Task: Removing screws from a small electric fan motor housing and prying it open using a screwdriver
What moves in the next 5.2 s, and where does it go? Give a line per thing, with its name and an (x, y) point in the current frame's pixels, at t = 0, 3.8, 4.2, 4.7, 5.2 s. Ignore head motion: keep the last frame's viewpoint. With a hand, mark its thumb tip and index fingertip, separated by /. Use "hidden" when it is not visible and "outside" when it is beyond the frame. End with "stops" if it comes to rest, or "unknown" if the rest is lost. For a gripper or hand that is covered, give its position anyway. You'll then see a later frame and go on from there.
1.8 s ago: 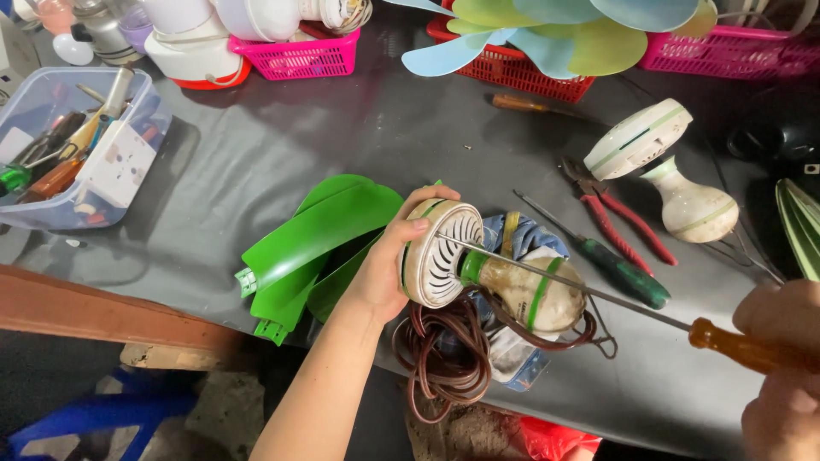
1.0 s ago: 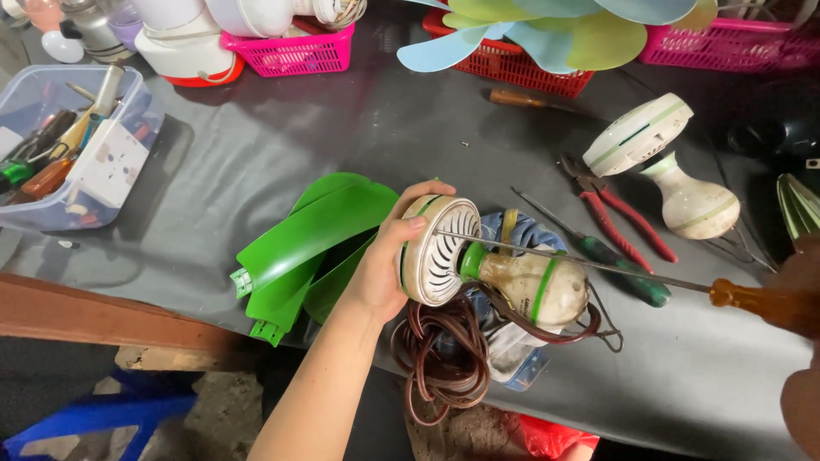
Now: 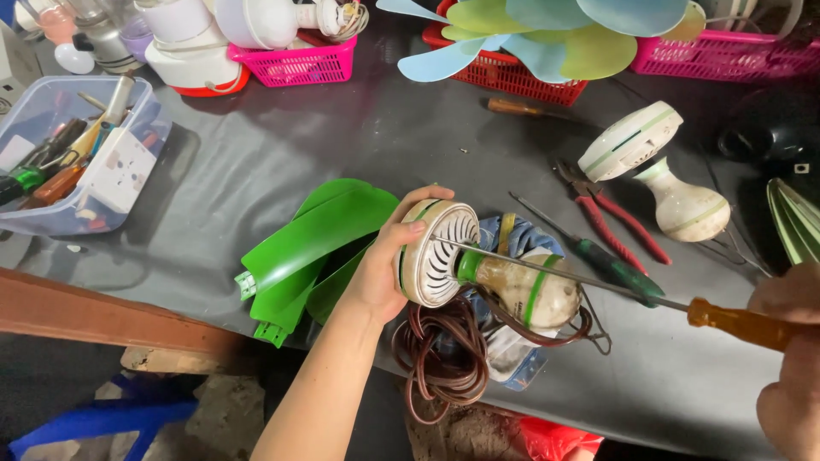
white and green fan motor with brown cord: (474, 266) (481, 281) stops
long orange-handled screwdriver: (647, 298) (655, 341) (653, 354) (655, 358) (639, 374)
left hand: (423, 229)/(447, 198) (426, 242)/(457, 205) (433, 246)/(466, 213) stops
right hand: (800, 329)/(761, 299) (753, 403)/(732, 378) (744, 419)/(707, 371) (744, 407)/(713, 368) (680, 395)/(746, 419)

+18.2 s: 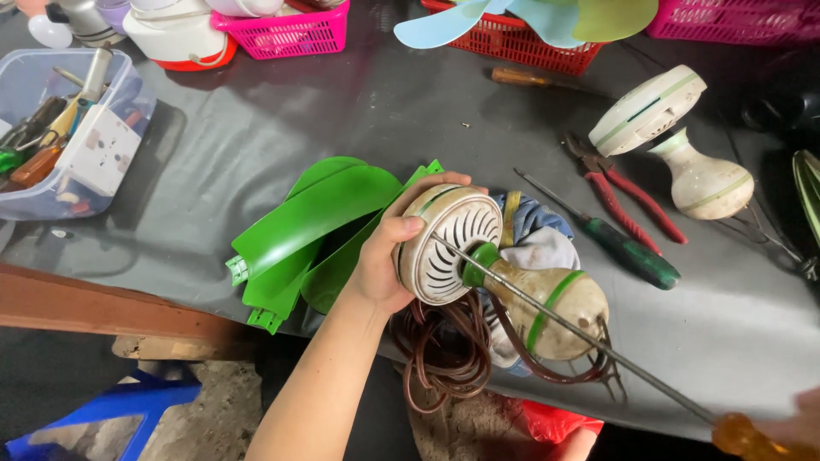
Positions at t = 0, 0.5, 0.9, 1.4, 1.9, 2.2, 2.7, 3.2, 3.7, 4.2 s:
white and green fan motor with brown cord: (484, 268) (480, 253) (476, 238) (467, 230) (473, 234) (471, 239) (473, 236) (468, 236) stops
long orange-handled screwdriver: (647, 376) (644, 350) (640, 316) (631, 239) (628, 230) (627, 232) (644, 226) (636, 226) (642, 227) (637, 241)
left hand: (421, 226)/(465, 183) (414, 220)/(448, 170) (410, 212)/(435, 167) (398, 205)/(423, 164) (413, 213)/(433, 172) (414, 211)/(435, 177) (419, 211)/(431, 174) (410, 206)/(427, 176) (404, 206)/(429, 174) (400, 195)/(429, 171)

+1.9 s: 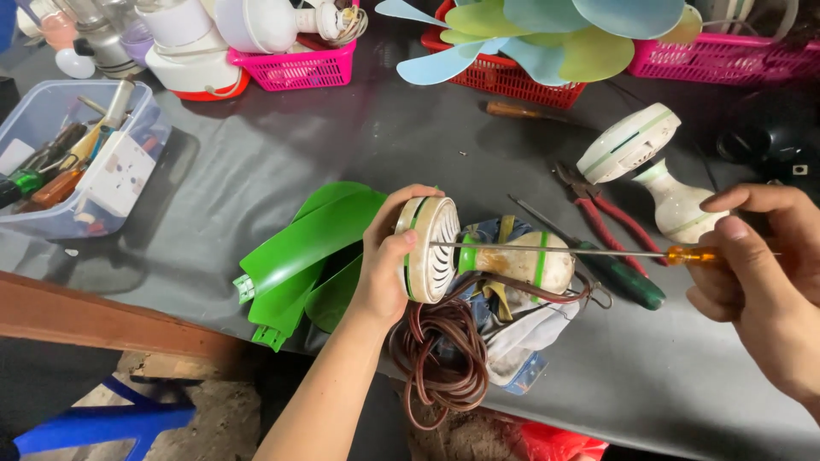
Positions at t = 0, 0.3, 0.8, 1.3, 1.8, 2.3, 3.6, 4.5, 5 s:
white and green fan motor with brown cord: (471, 255) (470, 260) (472, 257) (467, 257) (470, 258) (465, 257) (466, 261) (475, 268) (481, 271)
long orange-handled screwdriver: (615, 252) (614, 254) (628, 249) (621, 249) (627, 250) (623, 263) (623, 265) (607, 298) (621, 313)
left hand: (416, 235)/(435, 198) (418, 233)/(436, 202) (422, 234)/(433, 199) (414, 229)/(429, 201) (408, 229)/(431, 199) (405, 218)/(431, 197) (414, 225)/(431, 202) (436, 248)/(452, 213) (437, 244)/(452, 212)
right hand: (730, 224)/(712, 215) (732, 232)/(734, 224) (749, 230)/(702, 232) (744, 249)/(744, 224) (758, 217)/(733, 213) (733, 291)/(735, 253) (761, 265)/(736, 260) (665, 306)/(647, 331) (676, 345)/(667, 313)

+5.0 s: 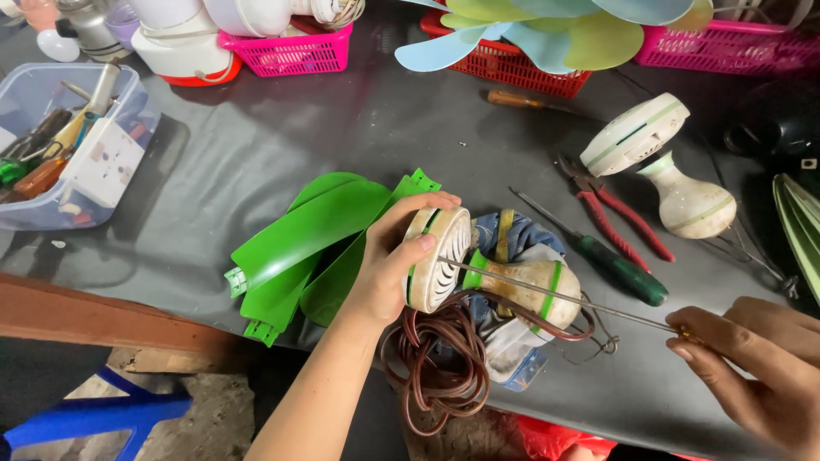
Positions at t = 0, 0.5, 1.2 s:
long orange-handled screwdriver: (621, 314) (613, 325) (606, 335)
right hand: (678, 348)/(670, 315) (657, 324)/(666, 386) (650, 343)/(656, 389)

